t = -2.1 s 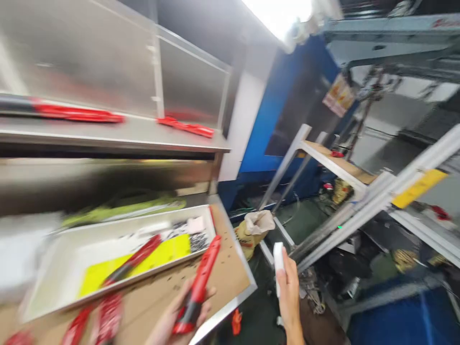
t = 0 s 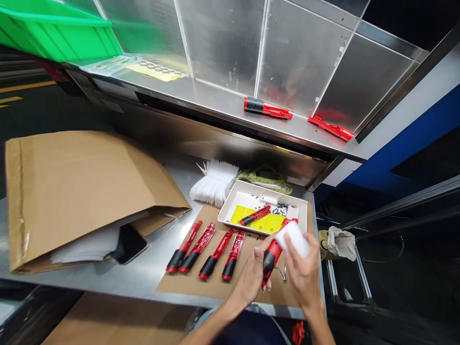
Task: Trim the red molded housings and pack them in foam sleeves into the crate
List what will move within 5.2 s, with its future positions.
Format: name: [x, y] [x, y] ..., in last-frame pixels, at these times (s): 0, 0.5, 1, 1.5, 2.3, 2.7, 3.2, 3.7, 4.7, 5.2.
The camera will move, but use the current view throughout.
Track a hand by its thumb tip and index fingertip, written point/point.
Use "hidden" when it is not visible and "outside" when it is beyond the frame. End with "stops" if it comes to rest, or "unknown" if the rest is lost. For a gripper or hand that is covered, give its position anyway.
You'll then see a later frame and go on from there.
red housing with black grip: [274, 252] [272, 259] [274, 256] [270, 262] [239, 336] outside outside outside [259, 285] [252, 283]
white foam pad: [293, 240] [296, 241] [308, 238] [299, 237] [295, 297] [286, 338] [284, 344] [288, 343] [318, 269] [296, 259]
left hand: [260, 246]/[279, 237] [261, 236]/[283, 239] [265, 237]/[282, 240] [264, 242]/[274, 246] [251, 267]/[267, 303] [261, 288]/[273, 317] [264, 302]/[275, 301] [262, 318]/[281, 312] [256, 254]/[270, 281] [247, 257]/[263, 273]
right hand: [289, 250]/[285, 233] [297, 248]/[293, 232] [304, 248]/[299, 233] [299, 251]/[293, 231] [299, 318]/[285, 293] outside/[265, 344] outside outside [318, 287]/[306, 266] [299, 270]/[290, 252]

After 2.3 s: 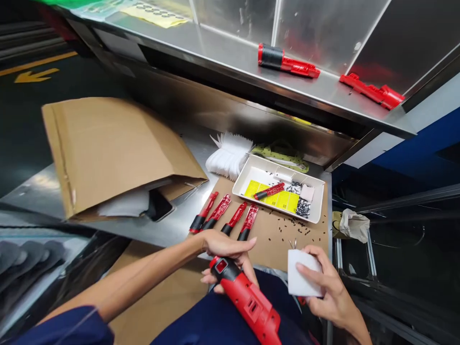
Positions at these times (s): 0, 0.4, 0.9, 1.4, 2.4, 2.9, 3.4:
red housing with black grip: [248, 302] [250, 317] [251, 320] [252, 319] [269, 257] [262, 253] hidden
white foam pad: [304, 273] [293, 308] [291, 313] [294, 314] [331, 250] [307, 237] [294, 198]
left hand: [262, 243]/[276, 275] [271, 262]/[280, 286] [273, 275]/[284, 272] [270, 289]/[289, 284] [267, 229]/[279, 254] [258, 230]/[273, 245] unknown
right hand: [306, 290]/[295, 270] [296, 314]/[273, 312] [301, 324]/[276, 326] [306, 325]/[280, 328] [327, 266]/[318, 246] [309, 247]/[302, 231] [294, 202]/[294, 191]

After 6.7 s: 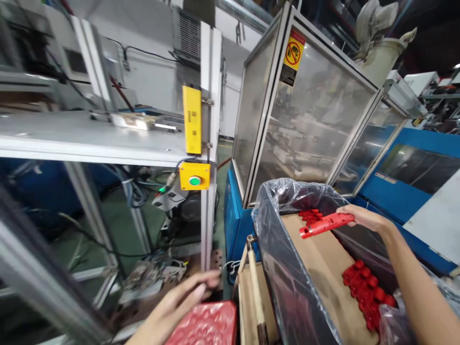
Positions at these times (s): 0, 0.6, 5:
plain red housing: [327, 224] [131, 320] hidden
left hand: [211, 276]/[223, 268] [118, 290]/[165, 299] unknown
right hand: [335, 209]/[342, 220] [181, 222]/[193, 233] unknown

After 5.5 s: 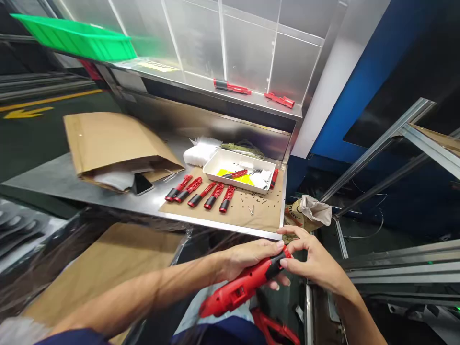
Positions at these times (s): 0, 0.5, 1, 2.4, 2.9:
red housing with black grip: [247, 283] [227, 263] [203, 214] [207, 178] [214, 176]
left hand: [288, 243]/[290, 264] [262, 227]/[268, 246] [235, 189]/[243, 207] [227, 154]/[230, 167] [216, 169]/[238, 165]
right hand: [279, 265]/[285, 269] [253, 246]/[264, 251] [221, 199]/[229, 211] [230, 171]/[228, 173] [234, 168]/[232, 168]

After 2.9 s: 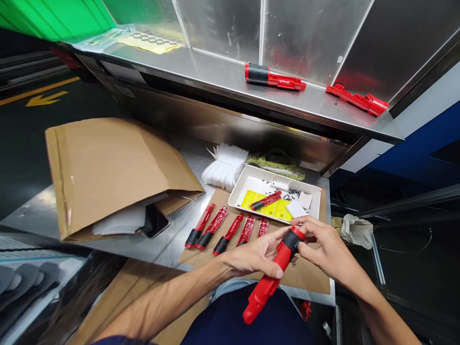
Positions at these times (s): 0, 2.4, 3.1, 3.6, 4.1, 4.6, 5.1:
red housing with black grip: [274, 273] [303, 258] [301, 242] [302, 253] [304, 252] stops
left hand: [286, 281]/[304, 232] [296, 236]/[310, 242] [300, 231]/[314, 228] [307, 235]/[334, 245] [301, 237]/[319, 242] [305, 240]/[320, 249] [310, 241]/[327, 248]
right hand: [301, 244]/[299, 247] [331, 239]/[303, 229] [311, 249]/[302, 262] [316, 251]/[305, 283] [306, 260]/[307, 274] [308, 262]/[310, 274] [313, 260]/[309, 276]

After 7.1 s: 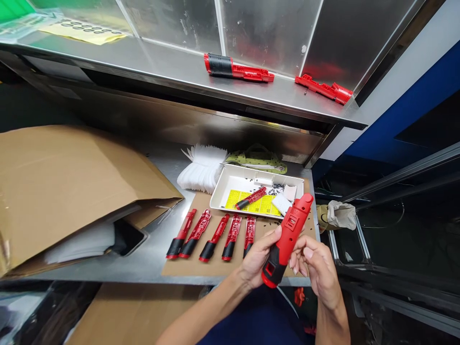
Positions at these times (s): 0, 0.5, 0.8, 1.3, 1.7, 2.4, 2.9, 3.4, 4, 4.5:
red housing with black grip: [287, 241] [281, 231] [279, 230] [278, 230] [281, 230] [283, 232] [258, 217] [256, 216] [254, 214] [275, 228]
small metal clippers: hidden hidden hidden hidden hidden hidden [279, 248] [279, 248] [292, 251] [308, 254]
left hand: [285, 227]/[304, 235] [281, 217]/[301, 221] [275, 219]/[291, 218] [276, 216]/[290, 211] [277, 219]/[290, 212] [280, 220]/[292, 216] [256, 211]/[265, 201] [252, 212]/[265, 203] [251, 209]/[259, 199] [270, 222]/[276, 205]
right hand: [299, 247]/[291, 262] [299, 222]/[291, 235] [307, 223]/[301, 230] [309, 222]/[302, 231] [301, 230]/[292, 233] [292, 232]/[288, 242] [327, 231]/[324, 225] [309, 224]/[305, 221] [277, 247]/[279, 250] [307, 263]/[322, 254]

